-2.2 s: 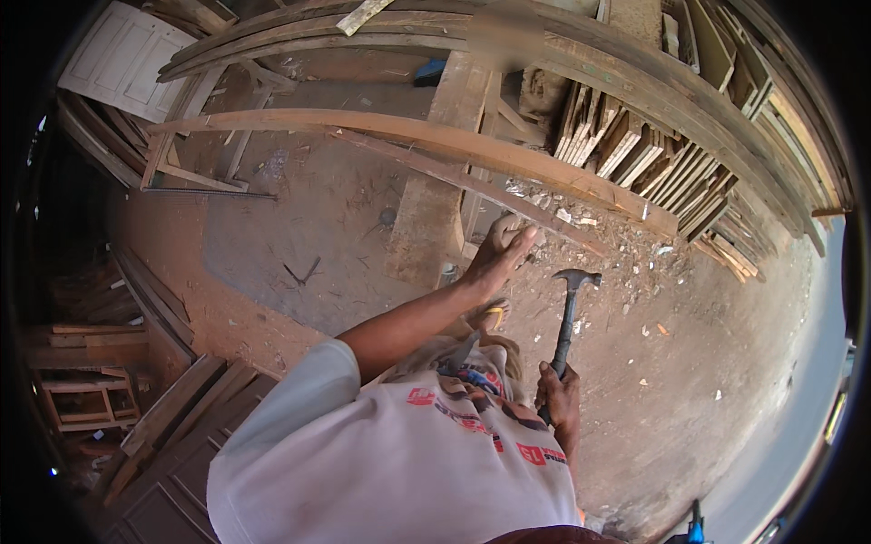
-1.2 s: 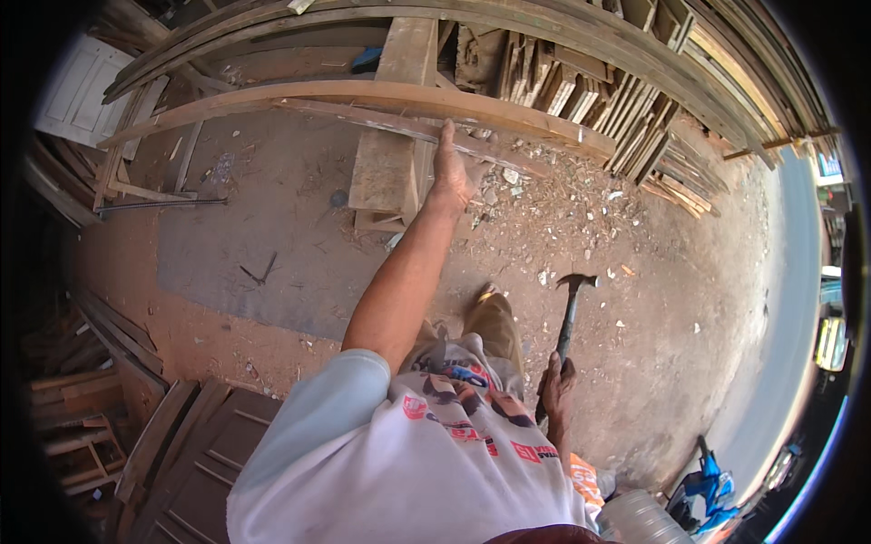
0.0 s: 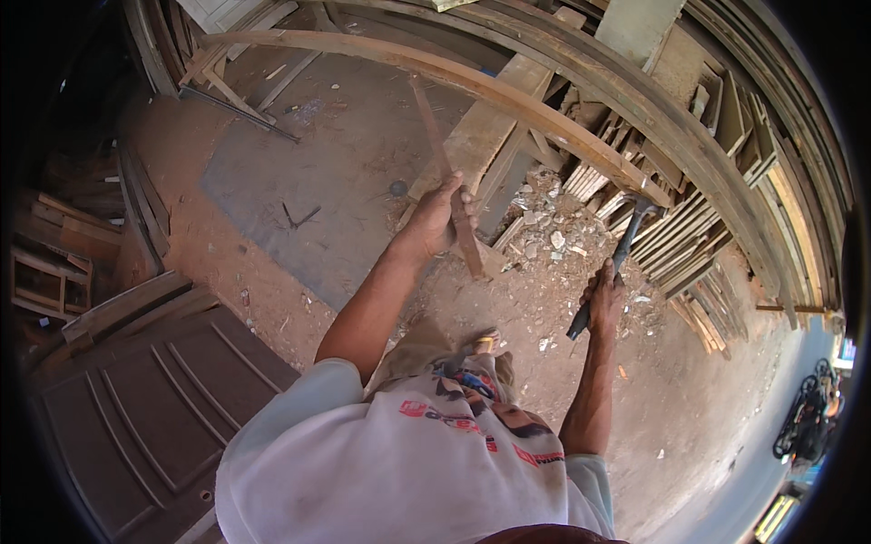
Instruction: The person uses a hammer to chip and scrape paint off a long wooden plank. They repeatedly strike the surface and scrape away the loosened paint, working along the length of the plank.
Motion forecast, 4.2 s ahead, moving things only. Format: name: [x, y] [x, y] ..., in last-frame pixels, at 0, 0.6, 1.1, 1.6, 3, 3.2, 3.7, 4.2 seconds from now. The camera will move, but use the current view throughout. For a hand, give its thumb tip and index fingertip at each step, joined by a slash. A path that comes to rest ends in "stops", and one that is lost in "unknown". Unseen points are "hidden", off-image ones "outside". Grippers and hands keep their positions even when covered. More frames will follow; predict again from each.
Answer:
black claw hammer: [615, 262] [556, 355] [517, 404] [539, 274] [453, 294] [449, 269] [467, 281] [488, 284]
narrow wooden plank with flaking white paint: [448, 177] [356, 199] [435, 231] [400, 258] [398, 274] [394, 274] [392, 272] [411, 246]
left hand: [461, 171]/[465, 184] [363, 231]/[372, 229] [402, 264]/[423, 273] [361, 293]/[370, 316] [337, 342]/[354, 355] [334, 337]/[354, 354] [332, 337]/[352, 345] [371, 287]/[378, 310]
right hand: [609, 258]/[599, 278] [487, 425]/[497, 430] [491, 418]/[502, 418] [522, 289]/[525, 302] [439, 300]/[457, 319] [431, 291]/[442, 309] [442, 300]/[458, 312] [459, 304]/[472, 318]

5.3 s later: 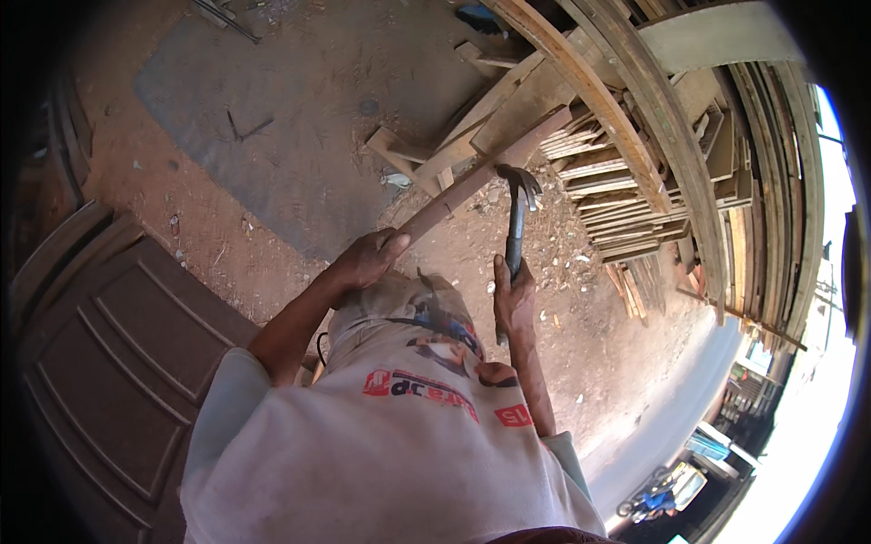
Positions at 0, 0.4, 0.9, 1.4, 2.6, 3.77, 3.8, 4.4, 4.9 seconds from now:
black claw hammer: [514, 249] [600, 290] [606, 284] [515, 231] [535, 269] [515, 259] [511, 250] [580, 181] [630, 145]
narrow wooden plank with flaking white paint: [453, 199] [451, 190] [449, 188] [458, 135] [501, 169] [424, 77] [424, 78] [478, 102] [475, 109]
left hand: [410, 236]/[399, 250] [400, 228]/[405, 254] [396, 233]/[388, 256] [404, 211]/[393, 224] [476, 108]/[521, 93] [364, 66]/[370, 48] [363, 70]/[369, 54] [446, 98]/[444, 82] [433, 92]/[435, 86]
right hand: [501, 251]/[504, 266] [554, 281]/[541, 274] [550, 267]/[543, 260] [481, 249]/[482, 259] [511, 279]/[511, 278] [495, 247]/[484, 261] [490, 238]/[480, 254] [527, 161]/[524, 174] [580, 125]/[561, 142]

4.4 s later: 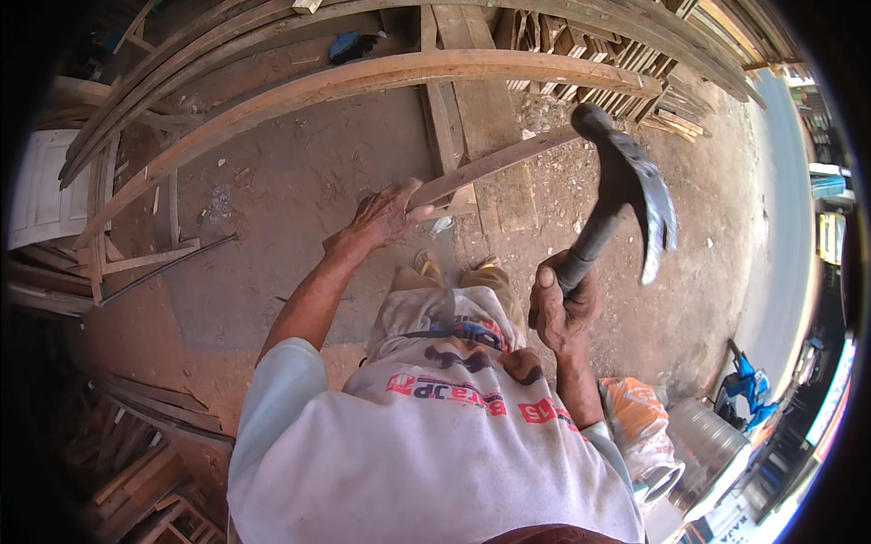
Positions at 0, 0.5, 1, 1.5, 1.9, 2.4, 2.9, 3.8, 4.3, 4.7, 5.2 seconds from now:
black claw hammer: [592, 238] [616, 237] [528, 219] [635, 263] [519, 241] [510, 243] [564, 242] [629, 263] [648, 261] [608, 254] [591, 154]
narrow wooden plank with flaking white paint: [453, 181] [456, 183] [453, 181] [406, 215] [406, 215] [400, 212] [382, 157] [439, 133] [435, 123] [406, 118] [403, 123]
left hand: [433, 211]/[413, 188] [416, 204]/[411, 196] [411, 198]/[410, 192] [362, 255]/[350, 241] [349, 249]/[346, 235] [349, 256]/[343, 241] [372, 229]/[379, 218] [451, 148]/[443, 157] [424, 139]/[439, 111] [400, 131]/[413, 98] [397, 138]/[394, 112]
right hand: [545, 268]/[549, 270] [567, 278]/[560, 263] [506, 257]/[523, 264] [590, 298]/[579, 270] [508, 241]/[522, 253] [497, 256]/[513, 266] [549, 247]/[549, 267] [621, 281]/[612, 245] [646, 248]/[646, 235] [673, 234]/[653, 229] [565, 108]/[581, 123]

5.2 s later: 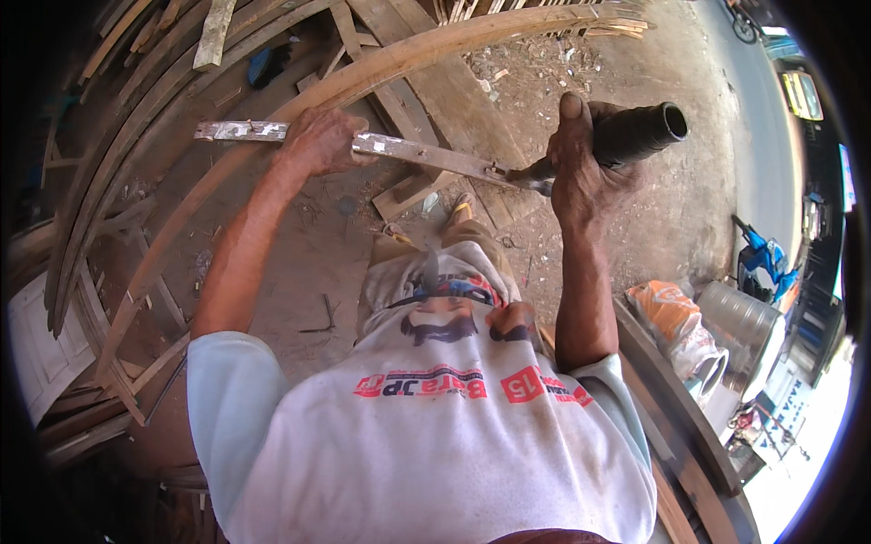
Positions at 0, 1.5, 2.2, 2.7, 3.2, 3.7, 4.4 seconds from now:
black claw hammer: [599, 147] [590, 157] [522, 186] [581, 180] [582, 168] [529, 201] [595, 187]
narrow wooden plank with flaking white paint: [367, 143] [335, 162] [320, 155] [332, 164] [329, 162] [326, 166] [335, 160]
left hand: [368, 162]/[353, 135] [323, 170]/[321, 153] [319, 151]/[322, 149] [321, 175]/[327, 163] [323, 174]/[324, 154] [317, 181]/[317, 163] [322, 171]/[327, 149]
right hand: [560, 101]/[577, 110] [664, 156]/[651, 152] [576, 177]/[576, 178] [671, 166]/[656, 169] [646, 127]/[632, 133] [553, 152]/[555, 164] [670, 149]/[665, 154]

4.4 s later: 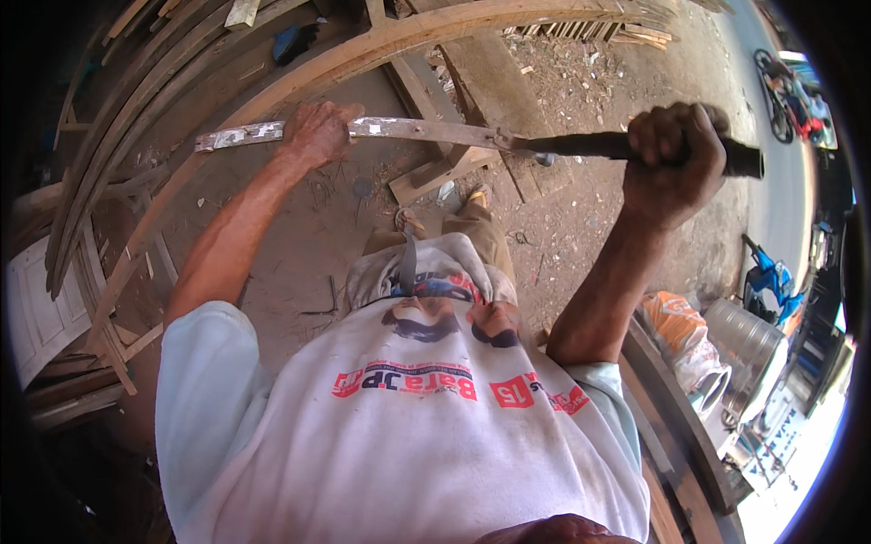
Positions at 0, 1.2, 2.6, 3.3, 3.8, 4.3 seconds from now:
black claw hammer: [629, 147] [636, 214] [489, 60] [596, 66] [544, 53] [546, 62]
narrow wooden plank with flaking white paint: [358, 126] [361, 129] [286, 147] [235, 205] [215, 146] [293, 143]
left hand: [343, 137]/[350, 115] [344, 138]/[343, 121] [325, 154]/[326, 154] [260, 192]/[257, 192] [236, 148]/[226, 150] [285, 138]/[269, 110]
right hand: [700, 113]/[695, 117] [720, 256]/[710, 252] [543, 26]/[541, 25] [640, 51]/[625, 52] [580, 34]/[578, 38] [604, 9]/[601, 34]

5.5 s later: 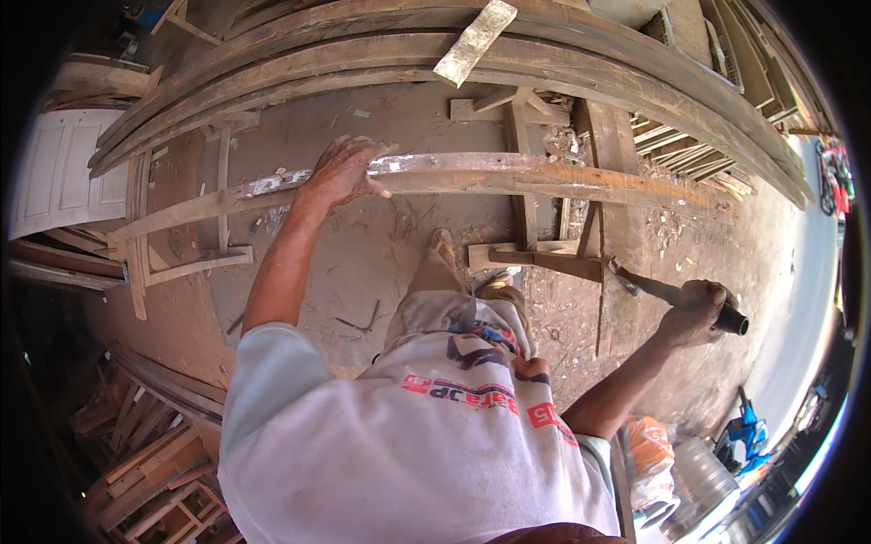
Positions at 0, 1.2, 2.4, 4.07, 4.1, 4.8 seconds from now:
black claw hammer: [674, 295] [688, 297] [690, 303] [510, 142] [510, 145] [386, 115]
narrow wooden plank with flaking white paint: [388, 165] [436, 155] [436, 155] [384, 169] [385, 170] [372, 179]
short white-painted wood block: [475, 41] [467, 42] [434, 153] [358, 40] stops
left hand: [384, 195]/[391, 145] [462, 67]/[442, 43] [455, 182]/[420, 169] [359, 174]/[344, 142] [352, 184]/[339, 156] [362, 190]/[348, 160]
right hand: [722, 288]/[714, 288] [682, 269]/[679, 280] [733, 305]/[721, 288] [542, 133]/[559, 125] [545, 137]/[561, 128] [368, 74]/[404, 70]

